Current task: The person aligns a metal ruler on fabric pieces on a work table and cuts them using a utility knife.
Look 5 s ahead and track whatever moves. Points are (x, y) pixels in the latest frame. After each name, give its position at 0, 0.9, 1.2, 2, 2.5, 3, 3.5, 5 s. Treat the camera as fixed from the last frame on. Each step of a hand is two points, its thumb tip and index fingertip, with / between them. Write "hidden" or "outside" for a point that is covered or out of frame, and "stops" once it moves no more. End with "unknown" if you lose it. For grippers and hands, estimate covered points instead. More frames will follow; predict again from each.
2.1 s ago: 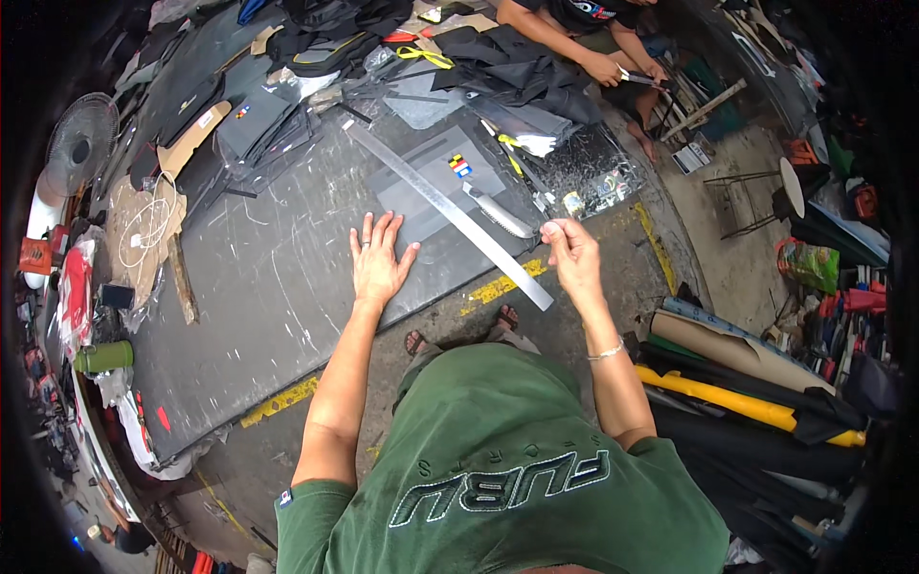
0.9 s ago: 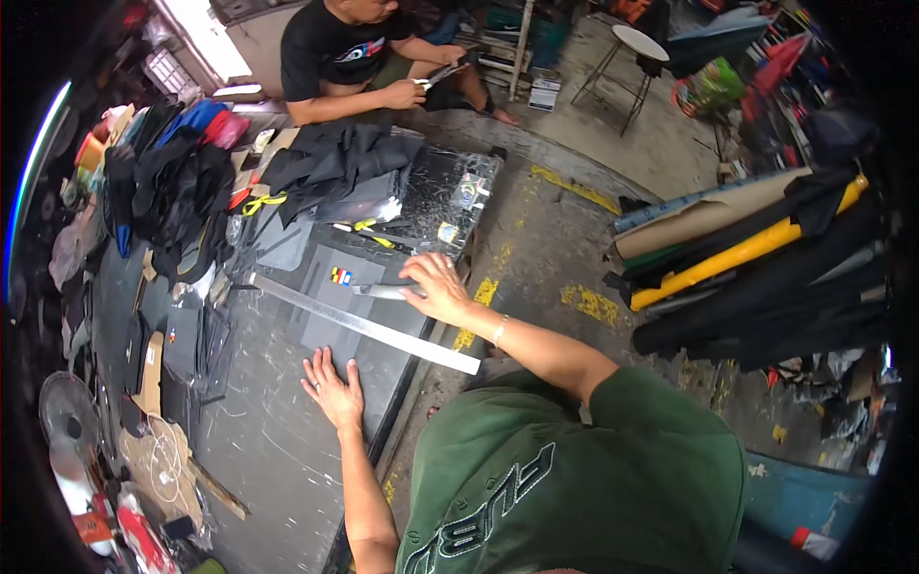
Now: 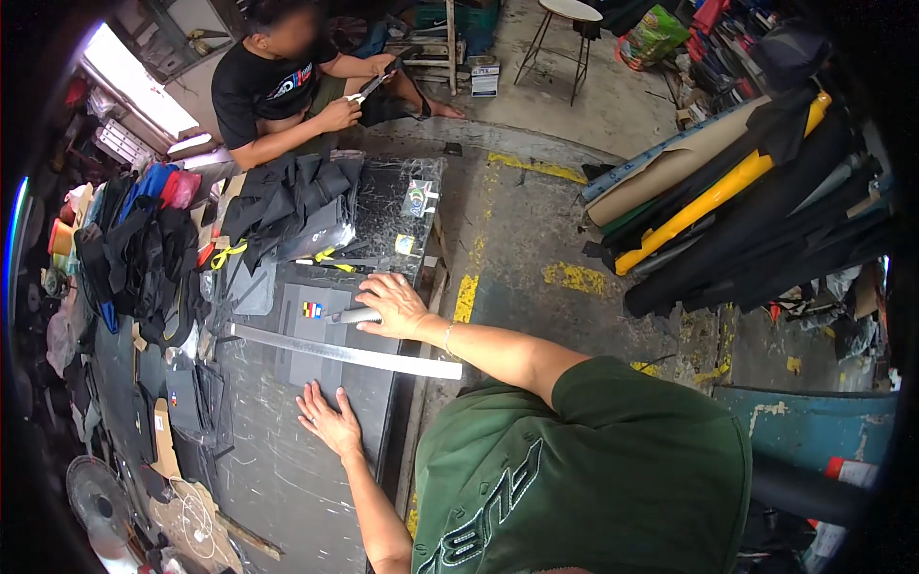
left hand: (344, 391)/(318, 383) (425, 342)/(417, 327) (438, 344)/(433, 329) (438, 340)/(435, 333) (486, 300)/(490, 273) (431, 246)/(433, 239) (454, 265)/(440, 234) (419, 267)/(386, 232)
right hand: (368, 327)/(365, 298) (479, 282)/(487, 252) (453, 313)/(449, 311) (449, 320)/(443, 302) (491, 285)/(495, 247) (496, 272)/(506, 241) (578, 401)/(579, 394) (598, 219)/(602, 227)

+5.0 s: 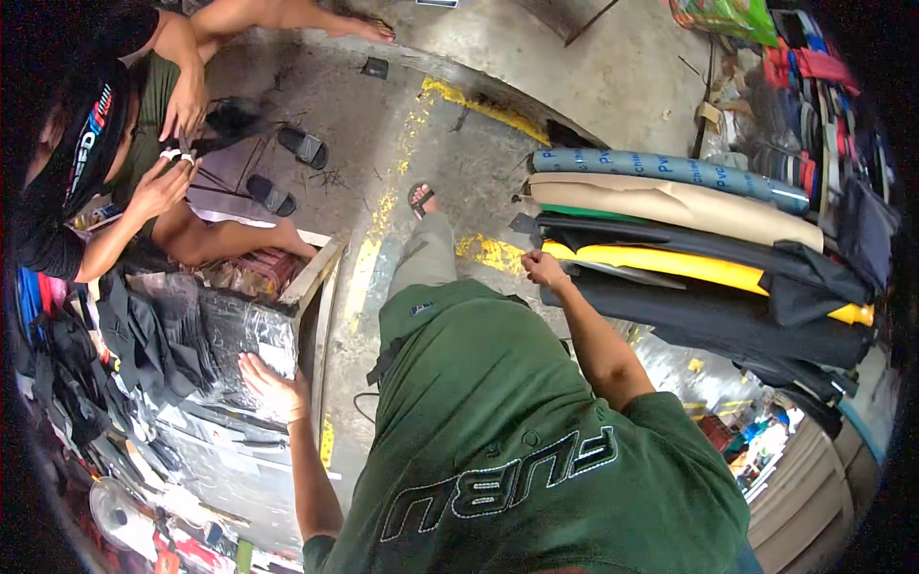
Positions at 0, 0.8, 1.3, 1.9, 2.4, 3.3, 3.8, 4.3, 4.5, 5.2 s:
left hand: (294, 366)/(252, 353) (297, 364)/(252, 349) (302, 365)/(254, 348) (305, 364)/(258, 348) (314, 362)/(263, 348) (315, 348)/(259, 349) (318, 331)/(243, 323) (427, 353)/(426, 351) (422, 392)/(434, 390) (431, 423)/(445, 422)
right hand: (523, 258)/(525, 264) (555, 198)/(561, 203) (559, 196)/(560, 194) (517, 158)/(529, 162) (519, 172)/(527, 178) (520, 212)/(522, 213) (555, 276)/(554, 272) (528, 272)/(527, 267) (495, 284)/(504, 282) (424, 331)/(425, 333)

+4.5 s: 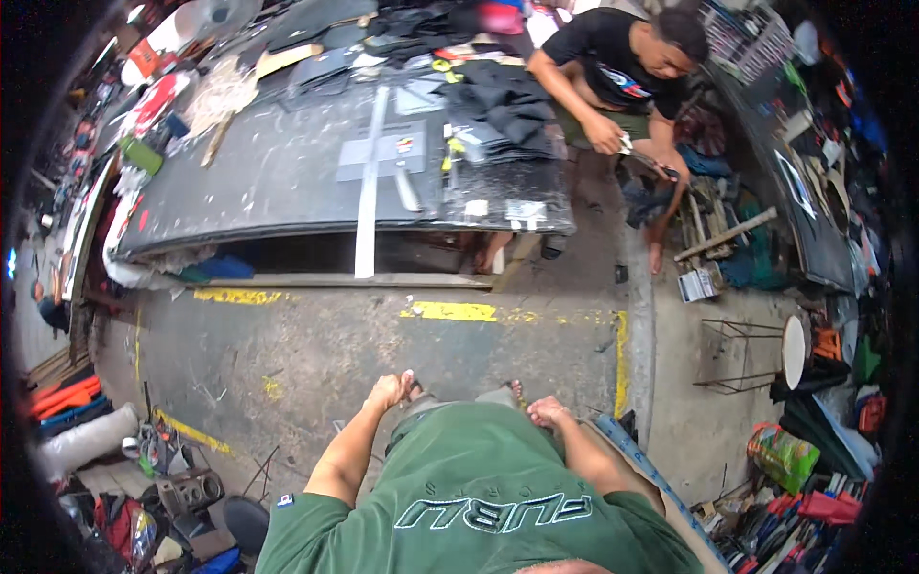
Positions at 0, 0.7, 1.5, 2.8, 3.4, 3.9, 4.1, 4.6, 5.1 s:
utility knife with grey wrapped handle: (406, 188) (406, 188) (406, 188) (406, 188) (409, 184) (403, 254) (403, 247) (410, 243) (436, 306)
left hand: (417, 376)/(411, 391) (349, 404)/(351, 420) (347, 316)/(348, 310) (299, 239)/(302, 240) (296, 217)/(299, 218) (293, 201)/(298, 195) (321, 188)/(327, 172) (344, 178)/(348, 155) (346, 182)/(349, 154)
right hand: (529, 412)/(532, 419) (479, 361)/(476, 363) (569, 274)/(599, 263) (427, 206)/(433, 199) (413, 198)/(428, 186) (404, 255)/(417, 261) (401, 249)/(416, 258) (398, 244)/(412, 255) (430, 309)/(434, 317)

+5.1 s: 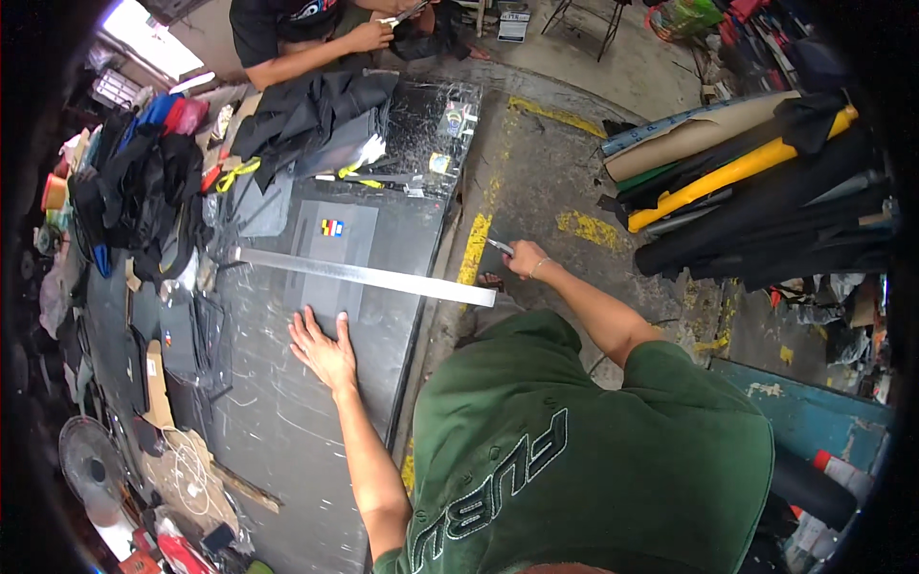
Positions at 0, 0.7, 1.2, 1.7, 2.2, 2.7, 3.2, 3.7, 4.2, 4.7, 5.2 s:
long metal ruler: (362, 276) (362, 276) (362, 276) (362, 276) (362, 276) (362, 276) (362, 276) (362, 276) (355, 274) (359, 306) (371, 312)
utility knife with grey wrapped handle: (505, 248) (550, 166) (552, 112) (565, 114) (566, 160) (553, 133) (525, 106) (451, 263) (463, 286) (462, 309) (452, 307)
left hand: (346, 315)/(309, 307) (335, 322)/(294, 316) (345, 339)/(302, 343) (340, 328)/(303, 322) (348, 323)/(312, 312) (342, 326)/(311, 319) (340, 320)/(308, 312) (356, 310)/(313, 305) (367, 312)/(321, 305) (347, 313)/(306, 311) (352, 307)/(304, 297)
right hand: (505, 256)/(511, 256) (549, 179)/(552, 153) (562, 130)/(564, 102) (567, 132)/(575, 101) (566, 166)/(571, 134) (566, 152)/(561, 124) (520, 119)/(524, 113) (442, 273)/(455, 257) (456, 291)/(454, 277) (456, 317)/(456, 305) (446, 321)/(451, 318)

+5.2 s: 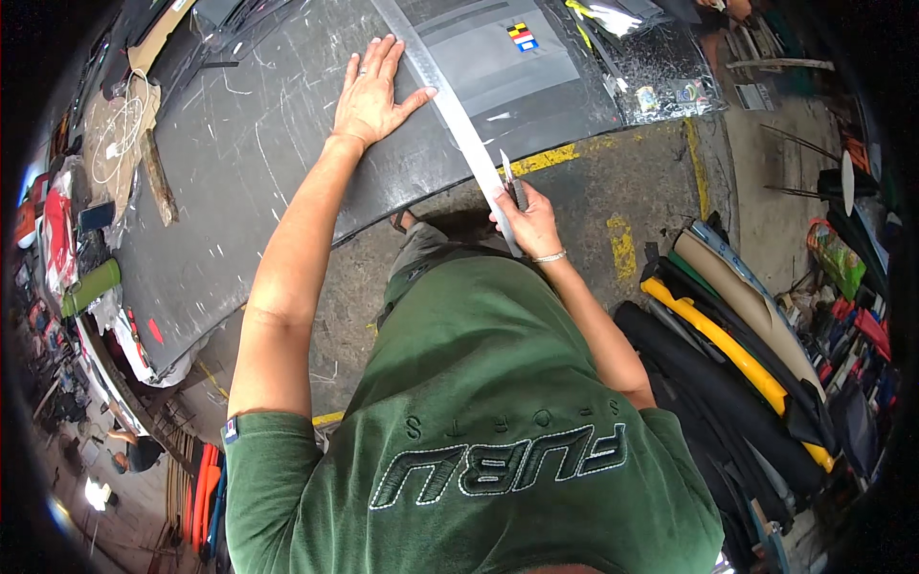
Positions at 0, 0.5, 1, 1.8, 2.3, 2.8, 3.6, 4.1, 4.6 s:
long metal ruler: (452, 115) (450, 112) (442, 95) (437, 84) stops
utility knife with grey wrapped handle: (515, 188) (509, 185) (512, 178) (507, 93) (519, 93) stops
right hand: (497, 192)/(500, 193) (492, 190)/(495, 193) (497, 185)/(506, 180) (505, 117)/(521, 90) (603, 97)/(642, 98) (718, 182)/(738, 212) (702, 138)/(733, 168) unknown

